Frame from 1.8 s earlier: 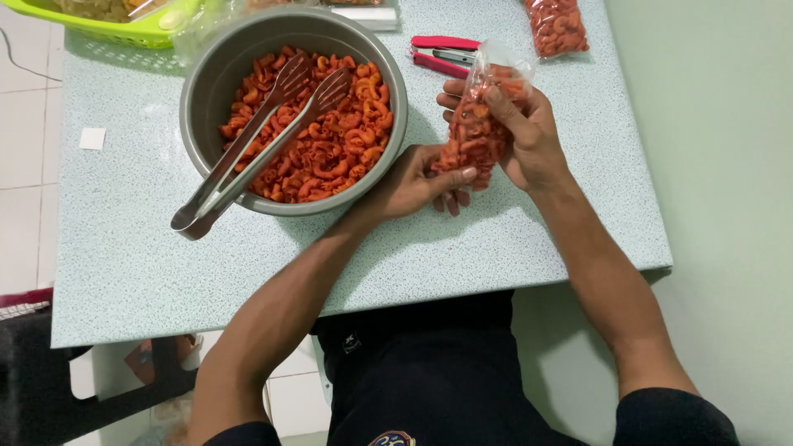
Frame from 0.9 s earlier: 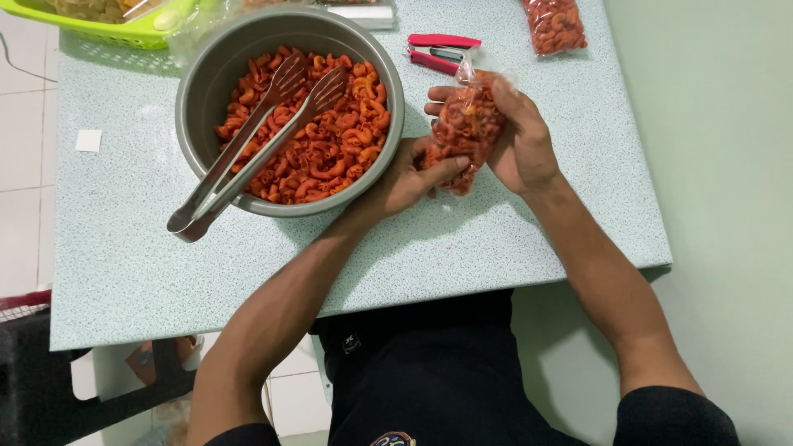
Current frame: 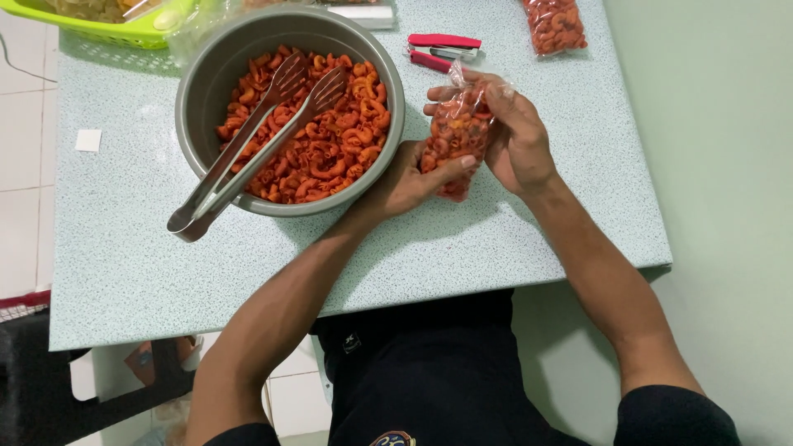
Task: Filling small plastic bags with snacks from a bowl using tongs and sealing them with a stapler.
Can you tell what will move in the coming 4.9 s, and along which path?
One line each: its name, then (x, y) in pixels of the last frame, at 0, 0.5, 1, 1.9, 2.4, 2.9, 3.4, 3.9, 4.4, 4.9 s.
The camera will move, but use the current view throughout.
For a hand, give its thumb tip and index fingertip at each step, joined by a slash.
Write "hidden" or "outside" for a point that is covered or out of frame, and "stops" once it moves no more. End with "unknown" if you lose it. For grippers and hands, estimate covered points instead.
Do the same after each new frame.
small clear plastic bag of red snacks: (461, 134) (458, 134) (457, 134) (459, 142) (464, 147) (458, 144) (451, 147) (444, 150) (447, 152) (452, 153)
left hand: (469, 162)/(471, 158) (468, 161)/(465, 173) (465, 171)/(449, 134) (457, 161)/(446, 141) (462, 157)/(468, 152) (464, 165)/(468, 137) (470, 165)/(462, 142) (468, 166)/(464, 146) (460, 156)/(452, 131) (460, 152)/(465, 130)
right hand: (487, 91)/(458, 72) (492, 86)/(456, 74) (486, 91)/(456, 73) (482, 90)/(452, 82) (483, 87)/(455, 85) (481, 91)/(453, 85) (476, 97)/(444, 89) (467, 105)/(442, 108) (469, 101)/(441, 102) (473, 98)/(445, 88)

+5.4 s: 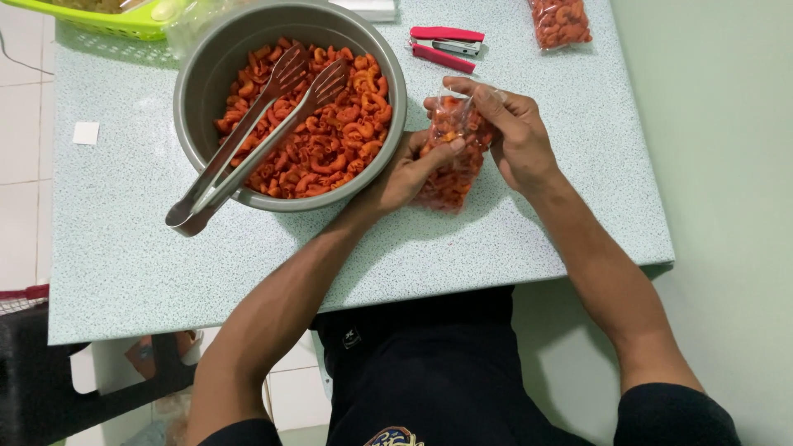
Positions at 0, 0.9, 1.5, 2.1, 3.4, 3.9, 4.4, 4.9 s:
small clear plastic bag of red snacks: (455, 149) (454, 154) (458, 159) (471, 127) (497, 119) (494, 142) (490, 123) (482, 126)
left hand: (457, 147)/(466, 136) (445, 137)/(458, 114) (455, 126)/(472, 121) (478, 174)/(477, 146) (476, 158)/(459, 104) (488, 136)/(492, 121) (472, 112)/(470, 101) (456, 106)/(459, 105)
right hand: (476, 94)/(447, 89) (475, 98)/(449, 98) (475, 93)/(454, 105) (465, 119)/(467, 72) (481, 142)/(480, 103) (493, 131)/(480, 121) (525, 78)/(486, 98) (533, 75)/(490, 81)

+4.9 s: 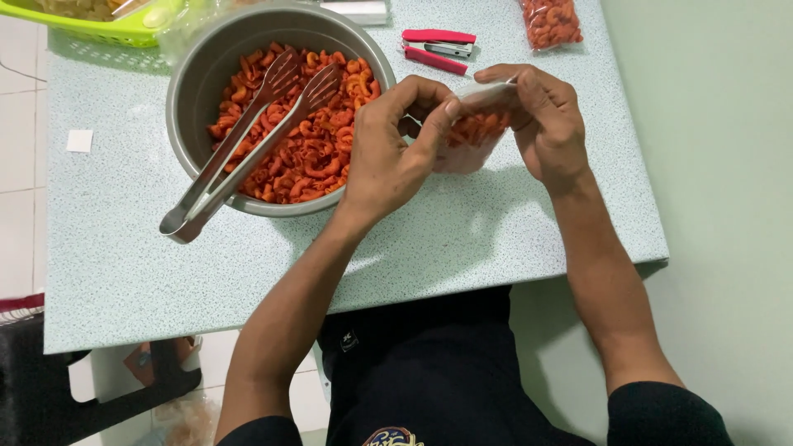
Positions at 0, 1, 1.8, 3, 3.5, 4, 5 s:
small clear plastic bag of red snacks: (476, 126) (488, 132) (470, 137) (463, 143) (466, 139) (465, 135) (478, 126)
left hand: (449, 107)/(453, 106) (498, 149)/(475, 97) (440, 118)/(455, 110) (464, 169)/(441, 132) (442, 138)/(444, 131) (436, 134)/(447, 126) (442, 108)/(429, 112)
right hand: (525, 75)/(483, 81) (509, 88)/(492, 96) (492, 92)/(493, 80) (469, 164)/(460, 119) (464, 163)/(460, 115) (457, 171)/(437, 95) (483, 117)/(469, 108)

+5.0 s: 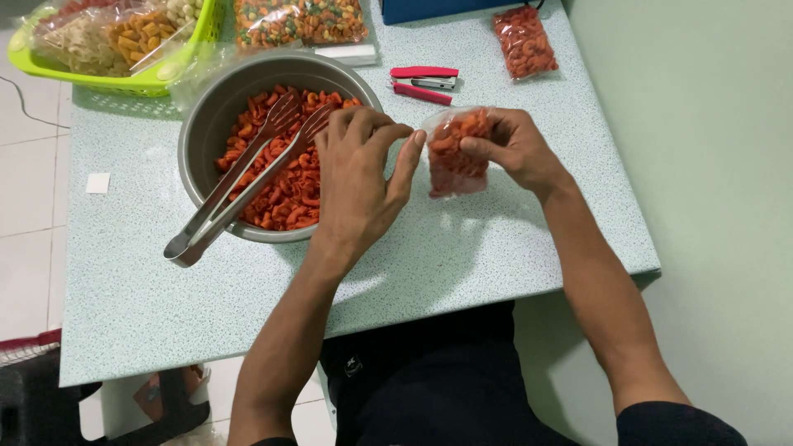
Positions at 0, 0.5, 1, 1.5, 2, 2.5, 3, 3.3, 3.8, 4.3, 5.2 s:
small clear plastic bag of red snacks: (457, 151) (484, 127) (483, 150) (465, 161) (458, 159) (459, 164) (452, 171) (452, 170) (443, 181) (437, 185) (442, 176)
left hand: (418, 138)/(409, 141) (477, 109)/(473, 98) (472, 116)/(452, 112) (444, 105)/(443, 117) (446, 116)/(433, 112) (463, 138)/(450, 135) (460, 134)/(455, 125) (443, 117)/(425, 141) (431, 145)/(428, 146) (420, 148)/(430, 134) (441, 160)/(427, 157)
right hand: (460, 143)/(448, 135) (477, 124)/(469, 121) (478, 152)/(471, 135) (460, 187)/(451, 159) (453, 180)/(443, 151) (456, 181)/(449, 161) (448, 189)/(445, 178) (448, 179)/(436, 167) (459, 216)/(430, 192) (460, 228)/(425, 190) (439, 203)/(425, 168)

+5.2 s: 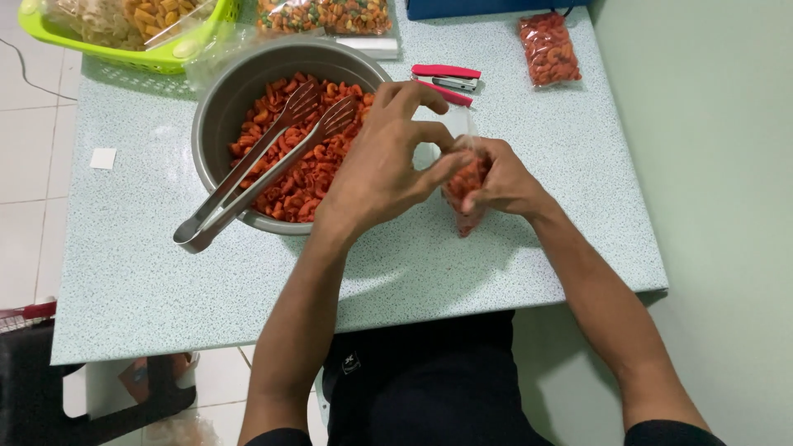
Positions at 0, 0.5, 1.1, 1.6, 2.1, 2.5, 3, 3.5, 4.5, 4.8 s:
small clear plastic bag of red snacks: (465, 180) (463, 179) (453, 190) (452, 189) (451, 191) (444, 193) (444, 189) (441, 188) (439, 193) (439, 196)
metal tongs: (259, 170) (259, 170) (257, 116) (232, 129) (261, 102) (246, 94) (239, 87) (219, 92) (297, 79) (297, 81)
left hand: (469, 163)/(454, 159) (285, 192)/(212, 143) (278, 121)/(255, 90) (313, 146)/(276, 97) (313, 125)/(289, 105) (297, 105)/(273, 105) (287, 107)/(269, 105) (267, 87)/(266, 105) (350, 84)/(346, 97) (347, 80)/(345, 93)
right hand: (460, 207)/(446, 170) (461, 232)/(443, 168) (436, 231)/(431, 167) (435, 229)/(431, 164) (435, 230)/(428, 169) (425, 232)/(424, 166) (425, 225)/(426, 165) (423, 224)/(423, 164) (418, 230)/(418, 169) (417, 228)/(414, 157)

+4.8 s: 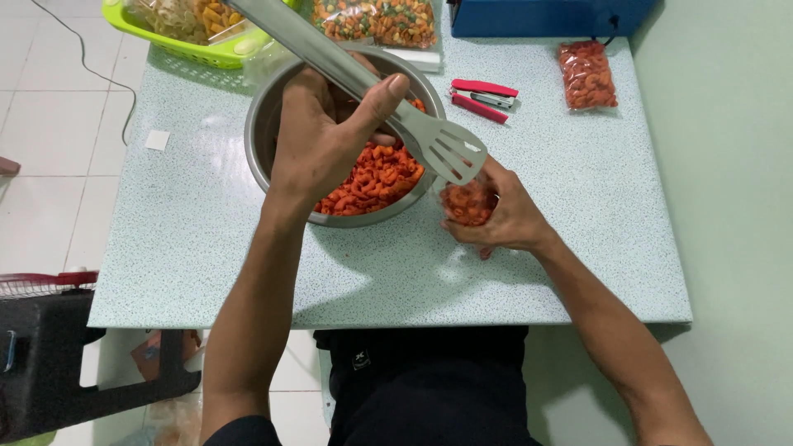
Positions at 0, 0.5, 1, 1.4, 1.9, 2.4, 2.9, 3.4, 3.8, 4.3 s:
metal tongs: (357, 79) (305, 122) (340, 152) (345, 132) (302, 91) (294, 91) (334, 84) (350, 81) (365, 83) (311, 76)
left hand: (405, 81)/(398, 94) (369, 152)/(344, 119) (381, 189)/(377, 142) (386, 166)/(376, 156) (348, 114)/(328, 76) (334, 93)/(325, 96) (373, 88)/(367, 96) (402, 98)/(387, 88) (419, 108)/(391, 92) (374, 104)/(338, 83)

